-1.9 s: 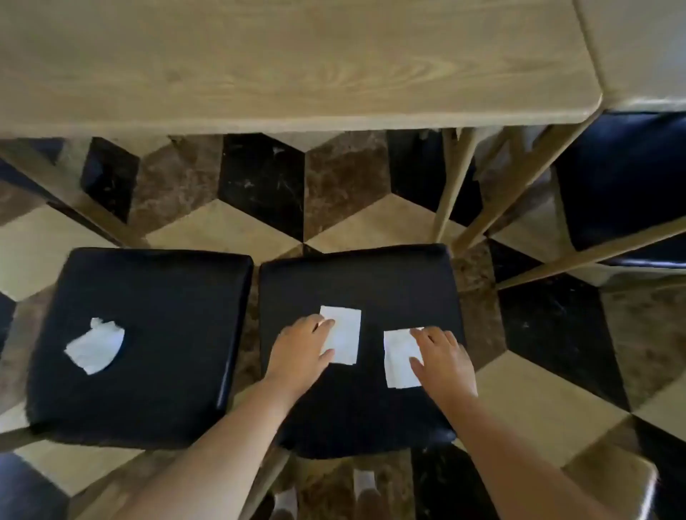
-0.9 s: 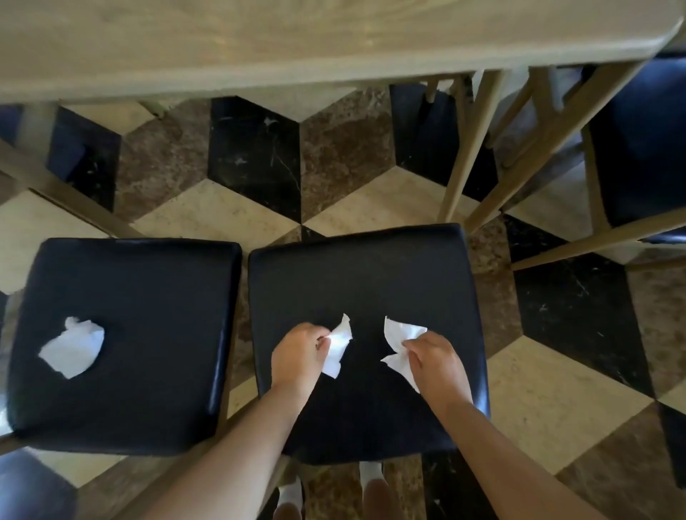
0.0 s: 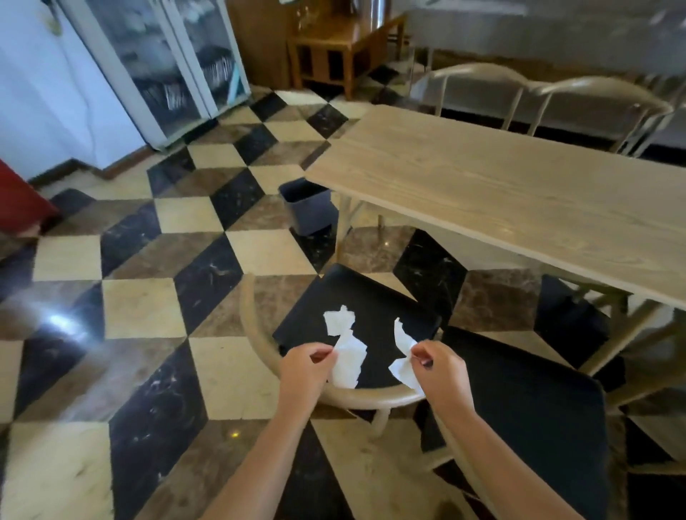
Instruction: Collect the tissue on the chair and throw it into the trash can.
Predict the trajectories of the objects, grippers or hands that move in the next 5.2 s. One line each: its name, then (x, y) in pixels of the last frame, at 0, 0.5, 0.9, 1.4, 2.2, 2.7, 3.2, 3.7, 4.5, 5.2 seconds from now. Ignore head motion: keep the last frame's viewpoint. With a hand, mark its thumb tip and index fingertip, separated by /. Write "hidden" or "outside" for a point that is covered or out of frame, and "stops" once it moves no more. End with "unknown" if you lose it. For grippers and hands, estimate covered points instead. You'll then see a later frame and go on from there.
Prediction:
white tissue: (347, 360) (239, 313) (224, 241) (232, 203) (255, 251) (254, 282) (239, 253) (184, 205) (211, 133) (263, 115)
white tissue: (405, 358) (279, 326) (248, 240) hidden hidden hidden hidden hidden hidden hidden
crumpled white tissue: (339, 321) (339, 321) (339, 321) (339, 321) (333, 314) (346, 331) (309, 285) (237, 211) (244, 149) (282, 134)
left hand: (334, 349)/(332, 345) (229, 307)/(231, 304) (217, 236)/(221, 236) (230, 205)/(233, 209) (251, 253)/(247, 251) (241, 283)/(246, 281) (233, 255)/(233, 254) (180, 209)/(182, 209) (205, 136)/(209, 136) (258, 119)/(261, 118)
right hand: (415, 357)/(410, 359) (287, 319)/(285, 317) (256, 240)/(254, 236) (232, 213)/(231, 210) (326, 299)/(333, 294) (334, 326)/(336, 322) (305, 277)/(303, 281) (231, 201)/(232, 207) (242, 141)/(242, 144) (283, 129)/(282, 132)

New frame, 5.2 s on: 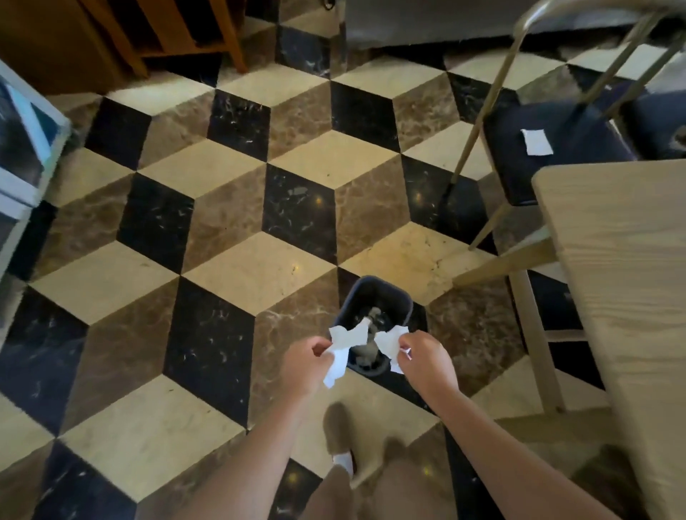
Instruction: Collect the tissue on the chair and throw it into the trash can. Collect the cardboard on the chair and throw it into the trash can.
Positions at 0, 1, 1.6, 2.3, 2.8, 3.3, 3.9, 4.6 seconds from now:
white tissue: (343, 347) (358, 315) hidden hidden hidden hidden hidden hidden
crumpled white tissue: (391, 345) (370, 302) hidden hidden hidden hidden hidden hidden
left hand: (328, 356)/(337, 353) (346, 323)/(343, 318) (280, 219)/(270, 209) (123, 96)/(116, 79) (219, 15)/(218, 5) outside outside outside
right hand: (404, 347)/(402, 351) (373, 316)/(372, 316) (316, 212)/(316, 205) (153, 80)/(165, 60) (246, 12)/outside outside outside outside

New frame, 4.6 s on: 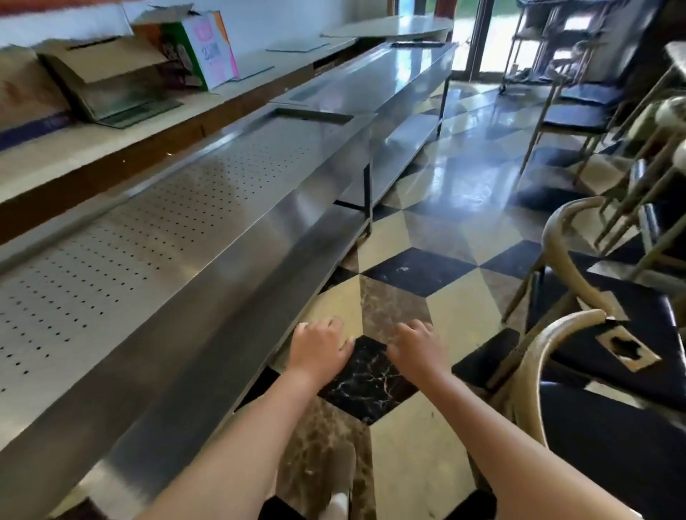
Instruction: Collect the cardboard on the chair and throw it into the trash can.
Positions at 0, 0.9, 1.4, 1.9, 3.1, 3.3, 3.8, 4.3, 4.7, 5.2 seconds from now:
flat brown cardboard with tabs: (606, 306) (606, 306) (606, 306) (606, 306) (600, 303) (598, 304) (639, 279) (670, 237) outside outside
brown cardboard with a hole: (627, 348) (627, 348) (627, 348) (627, 348) (623, 342) (620, 344) (666, 312) outside outside outside
left hand: (352, 335)/(340, 326) (476, 195)/(474, 190) (537, 168)/(540, 167) (604, 192)/(616, 195) (607, 301)/(620, 306) (611, 302)/(612, 305) (634, 267)/(626, 264) (661, 232)/(665, 230) outside outside
right hand: (386, 339)/(392, 335) (496, 211)/(504, 214) (559, 190)/(572, 190) (614, 230)/(633, 238) (640, 344)/(655, 360) (635, 345)/(653, 360) outside outside outside outside

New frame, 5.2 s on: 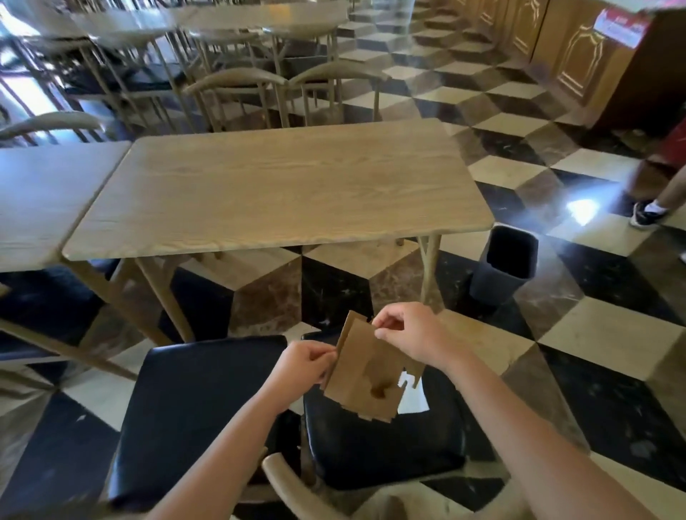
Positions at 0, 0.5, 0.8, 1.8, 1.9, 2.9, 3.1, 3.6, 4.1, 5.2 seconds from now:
folded white tissue: (413, 396) (413, 396) (413, 396) (416, 370) (426, 363) outside outside outside (639, 218) (517, 258)
flat brown cardboard with tabs: (359, 368) (361, 358) (350, 376) (362, 376) (372, 372) (628, 391) (627, 365) (612, 267) (567, 223) (498, 271)
brown cardboard with a hole: (386, 368) (378, 351) (359, 364) (373, 366) (384, 363) outside outside (671, 252) (606, 201) hidden
left hand: (336, 352)/(347, 350) (349, 345)/(353, 339) (334, 367)/(335, 361) (348, 373)/(348, 366) (358, 369)/(358, 363) (652, 407)/(636, 396) (650, 376)/(637, 367) (627, 259)/(624, 257) (585, 209)/(577, 210) (505, 258)/(504, 259)
right hand: (371, 330)/(369, 329) (380, 318)/(379, 314) (400, 347)/(402, 335) (423, 366)/(419, 363) (434, 360)/(429, 354) outside outside outside (645, 206)/(638, 208) (523, 258)/(520, 258)

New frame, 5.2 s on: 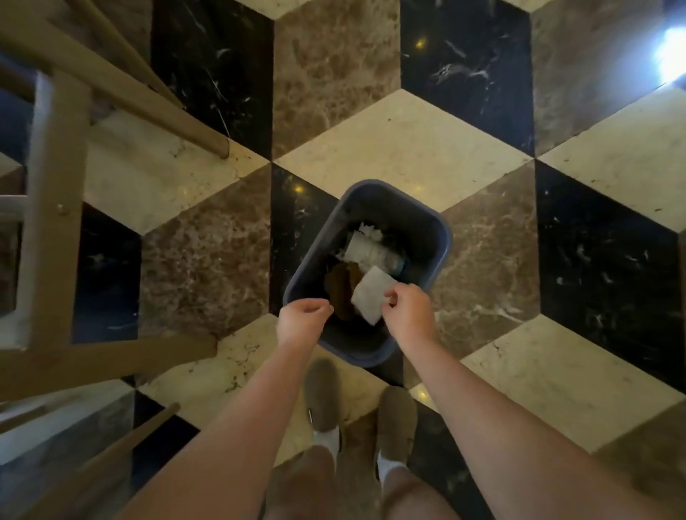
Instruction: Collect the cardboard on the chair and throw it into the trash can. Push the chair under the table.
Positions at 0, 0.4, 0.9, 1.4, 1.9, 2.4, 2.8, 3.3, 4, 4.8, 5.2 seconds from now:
folded white tissue: (373, 294) (393, 311) hidden hidden hidden hidden hidden hidden hidden hidden hidden
left hand: (327, 306)/(329, 302) (290, 364)/(298, 365) unknown
right hand: (386, 300)/(386, 291) (391, 377)/(393, 347) unknown

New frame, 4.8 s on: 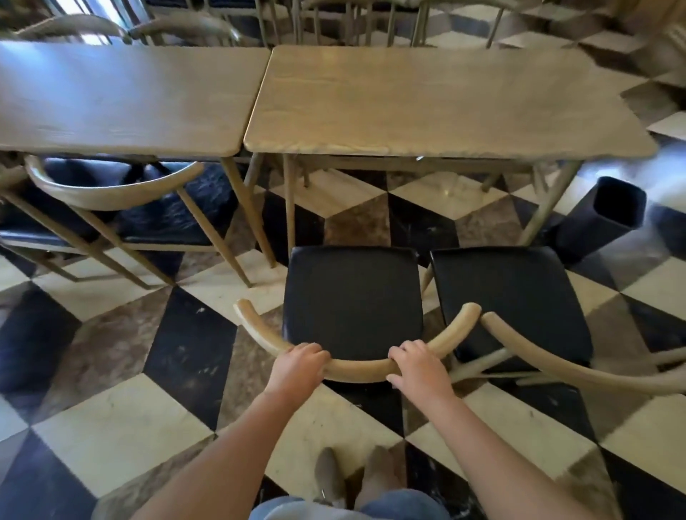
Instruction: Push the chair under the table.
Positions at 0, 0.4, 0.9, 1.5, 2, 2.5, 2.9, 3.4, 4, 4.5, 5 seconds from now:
wooden chair with black seat: (354, 302) (352, 302) (351, 275) (348, 225) (348, 213) (348, 209) stops
wooden chair with black seat: (511, 306) (511, 306) (511, 306) (511, 306) (511, 306) (511, 306) (511, 306) (511, 306) (507, 308) (504, 306) (489, 266)
left hand: (327, 367)/(331, 356) (327, 360)/(328, 350) (329, 312)/(329, 302) (326, 227)/(319, 222) (328, 190)/(321, 186) (329, 189)/(324, 179) (412, 208)/(405, 195) (591, 305)/(568, 288) (656, 392)/(637, 377) (636, 378)/(613, 364) (582, 297)/(566, 287)
right hand: (384, 372)/(386, 354) (380, 364)/(386, 349) (375, 311)/(380, 298) (369, 226)/(375, 219) (366, 190)/(371, 184) (367, 185)/(372, 179) (434, 205)/(434, 198) (619, 299)/(609, 286) outside/(671, 371) outside (621, 298)/(618, 287)

